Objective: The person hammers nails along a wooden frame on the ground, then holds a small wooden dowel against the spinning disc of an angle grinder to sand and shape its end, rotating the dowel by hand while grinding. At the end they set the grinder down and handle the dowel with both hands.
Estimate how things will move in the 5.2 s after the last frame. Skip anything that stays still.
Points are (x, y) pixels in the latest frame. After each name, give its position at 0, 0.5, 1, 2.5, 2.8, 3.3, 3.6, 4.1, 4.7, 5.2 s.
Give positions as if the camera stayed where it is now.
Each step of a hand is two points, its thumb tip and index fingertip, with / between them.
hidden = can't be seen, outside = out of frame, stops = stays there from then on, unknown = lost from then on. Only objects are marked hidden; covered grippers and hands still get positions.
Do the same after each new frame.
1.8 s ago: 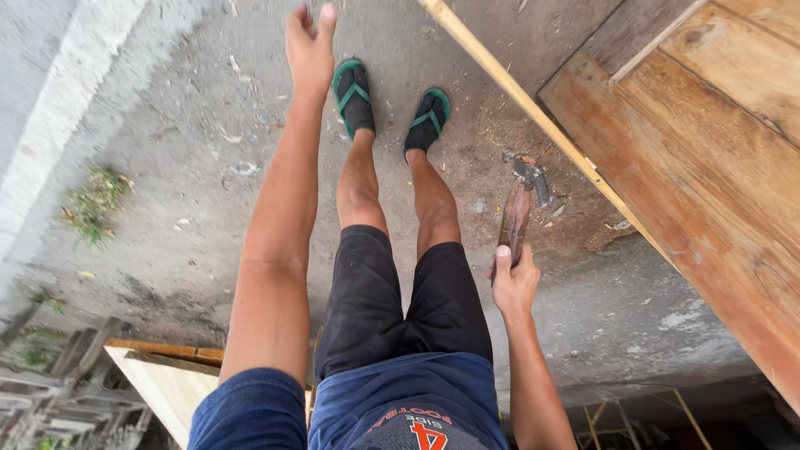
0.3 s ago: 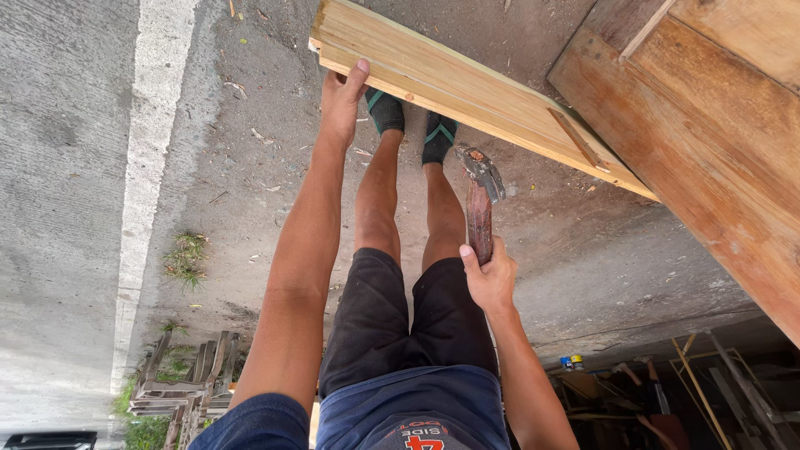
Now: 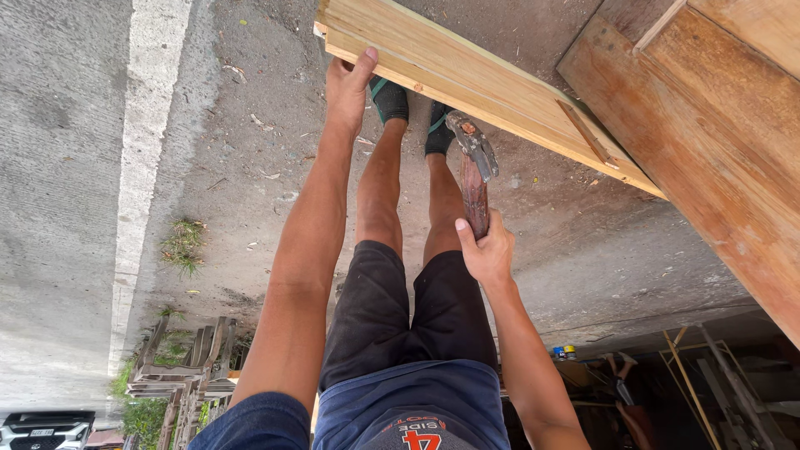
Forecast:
claw hammer with brown wooden handle: (475, 185) (449, 148) (484, 214) (514, 352) (534, 353) (503, 363) (498, 379) (495, 410) outside outside
left hand: (378, 32)/(371, 29) (382, 29)/(372, 16) (389, 23)/(368, 12) (399, 227)/(378, 223) (451, 212)/(414, 213) (555, 214)/(557, 191) (619, 249)/(616, 235) (639, 306)/(635, 297) (596, 356)/(592, 348) (513, 393)/(514, 386)
right hand: (458, 221)/(478, 215) (435, 175)/(457, 159) (467, 231)/(485, 225) (501, 329)/(490, 333) (516, 325)/(497, 333) (495, 328)/(473, 323) (492, 341)/(474, 334) (489, 375)/(482, 367) (448, 425)/(439, 412) (394, 441)/(384, 434)

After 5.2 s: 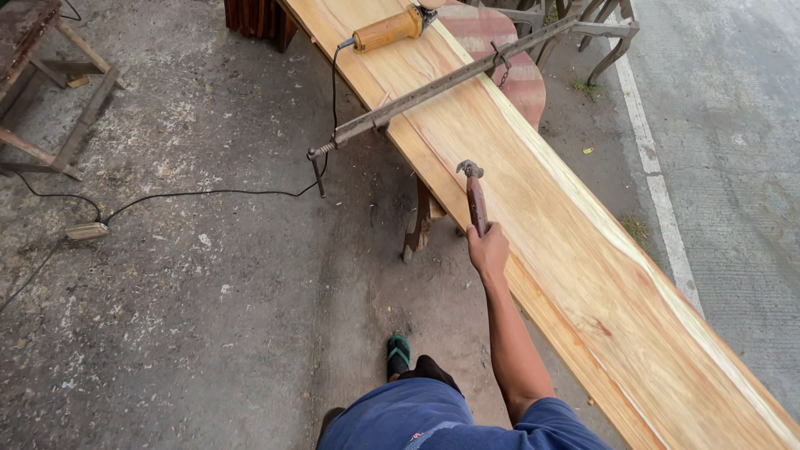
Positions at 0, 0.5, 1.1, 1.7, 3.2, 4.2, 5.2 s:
claw hammer with brown wooden handle: (476, 204) (429, 185) (368, 60) (426, 74) (419, 88) stops
small wooden dowel: (382, 101) (382, 101) (382, 101) (382, 101) (370, 390) (255, 228) (216, 46)
yellow angle grinder: (391, 29) (391, 29) (391, 29) (391, 29) (391, 29) hidden (424, 58)
left hand: (291, 405)/(292, 406) (326, 232)/(327, 228) (361, 76)/(356, 68) (426, 78)/(422, 50) (389, 370)/(397, 373) (232, 223)/(237, 220) (215, 52)/(227, 43)
right hand: (468, 222)/(484, 224) (424, 212)/(431, 206) (351, 166)/(384, 145) (362, 228)/(401, 233) (344, 400)/(358, 396) (275, 249)/(274, 251) (401, 52)/(434, 50)

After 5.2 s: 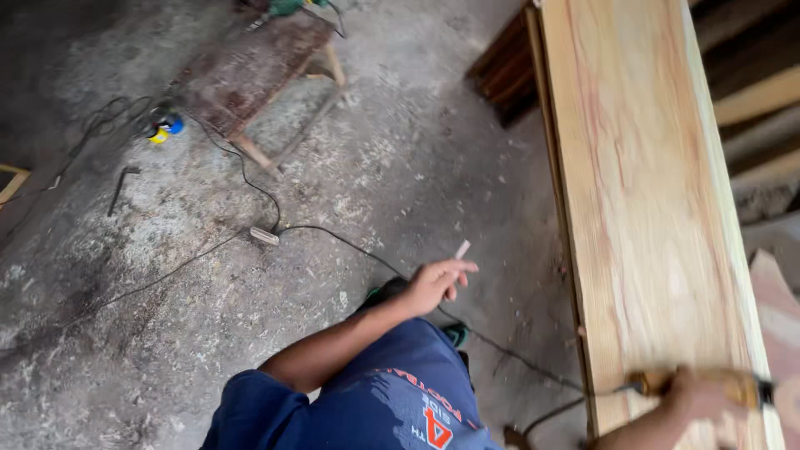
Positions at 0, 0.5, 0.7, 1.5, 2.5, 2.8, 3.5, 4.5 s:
small wooden dowel: (459, 255) (550, 310) (575, 318) hidden (623, 382) (574, 345) (557, 329) (565, 336)
yellow angle grinder: (706, 389) outside (697, 433) outside outside outside (548, 416) (563, 423)
left hand: (455, 273)/(472, 266) (537, 319)/(556, 326) (564, 341)/(583, 340) (554, 329)/(577, 337) (622, 370)/(627, 373) (571, 337)/(581, 339) (543, 321)/(546, 312) (562, 331)/(568, 328)
right hand: (677, 355)/(729, 383) (759, 448)/(764, 423) (685, 410)/(700, 428) outside outside/(563, 436) outside (520, 401)/(550, 417) (532, 411)/(556, 422)

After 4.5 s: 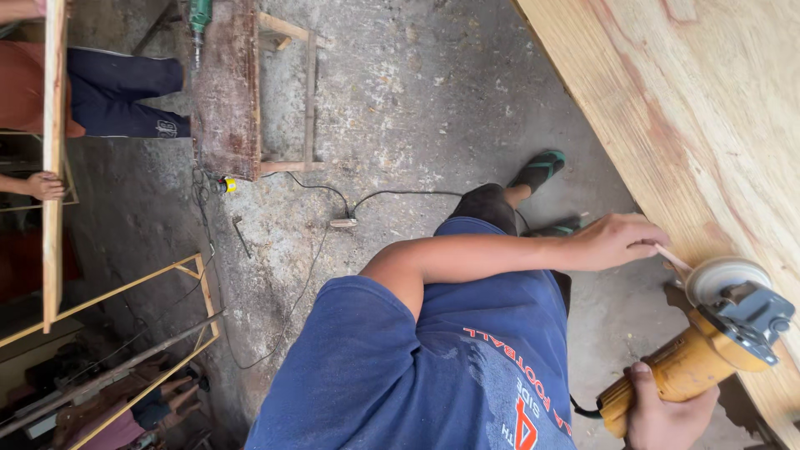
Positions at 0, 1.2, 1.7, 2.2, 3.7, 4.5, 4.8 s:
small wooden dowel: (666, 255) (658, 258) (637, 251) (651, 257) (652, 251) (651, 253) (636, 247)
yellow angle grinder: (694, 356) (682, 366) (643, 344) (667, 360) (676, 360) (681, 364) (653, 344)
left hand: (659, 249)/(669, 240) (631, 251)/(634, 246) (630, 252)/(635, 248) (634, 254)/(633, 249) (624, 245)/(626, 241) (622, 246)/(624, 243) (620, 245)/(619, 243)
right hand: (639, 364)/(680, 363) (622, 374)/(674, 376) (593, 363)/(651, 356) (608, 371)/(666, 370) (618, 369)/(676, 370) (619, 373)/(683, 374) (604, 364)/(664, 358)

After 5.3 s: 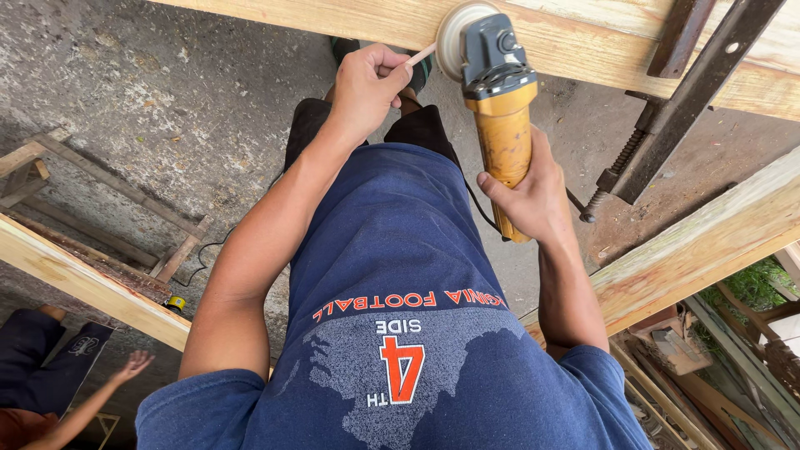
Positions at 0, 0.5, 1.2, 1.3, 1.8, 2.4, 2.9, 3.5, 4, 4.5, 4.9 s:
yellow angle grinder: (502, 122) (498, 127) (501, 124) (499, 125) (499, 125) (498, 121) (515, 117) (536, 114) (507, 115) (496, 122) (540, 110)
right hand: (485, 177)/(519, 126) (483, 183)/(516, 130) (484, 180)/(518, 126) (484, 178)/(516, 125) (484, 180)/(518, 126) (483, 177)/(517, 123) (494, 175)/(531, 122) (505, 170)/(544, 122) (488, 174)/(523, 120) (483, 180)/(515, 126) (506, 168)/(544, 121)

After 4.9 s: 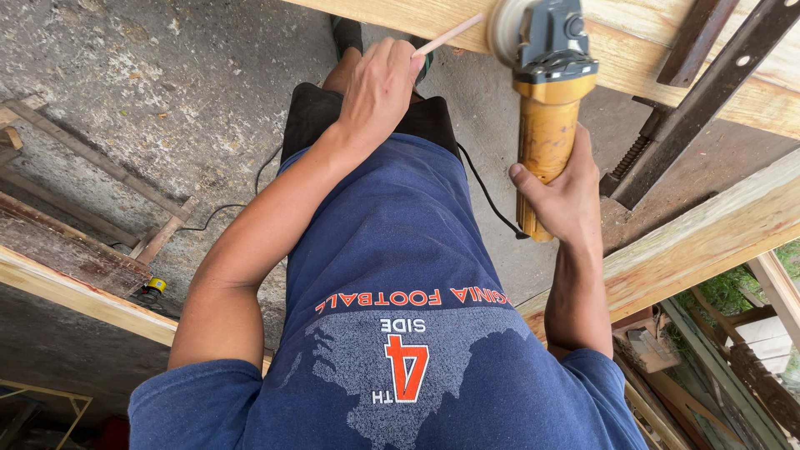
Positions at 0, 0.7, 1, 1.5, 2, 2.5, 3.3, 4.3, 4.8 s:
small wooden dowel: (444, 37) (444, 40) (428, 48) (439, 32) (441, 29) (433, 35) (432, 23) (457, 20) (449, 41)
yellow angle grinder: (550, 110) (555, 108) (506, 116) (530, 112) (553, 100) (528, 108) (564, 95) (587, 131) (546, 125)
left hand: (421, 57)/(407, 64) (421, 61)/(405, 69) (417, 58)/(401, 68) (412, 47)/(401, 70) (413, 47)/(400, 63) (414, 52)/(396, 65) (399, 34)/(400, 70) (431, 15)/(422, 10) (423, 48)/(420, 43)
right hand: (512, 167)/(553, 121) (516, 164)/(559, 117) (490, 176)/(526, 120) (500, 170)/(541, 121) (512, 158)/(557, 109) (501, 169)/(540, 117) (525, 150)/(566, 109) (538, 174)/(576, 143) (509, 175)/(548, 131)

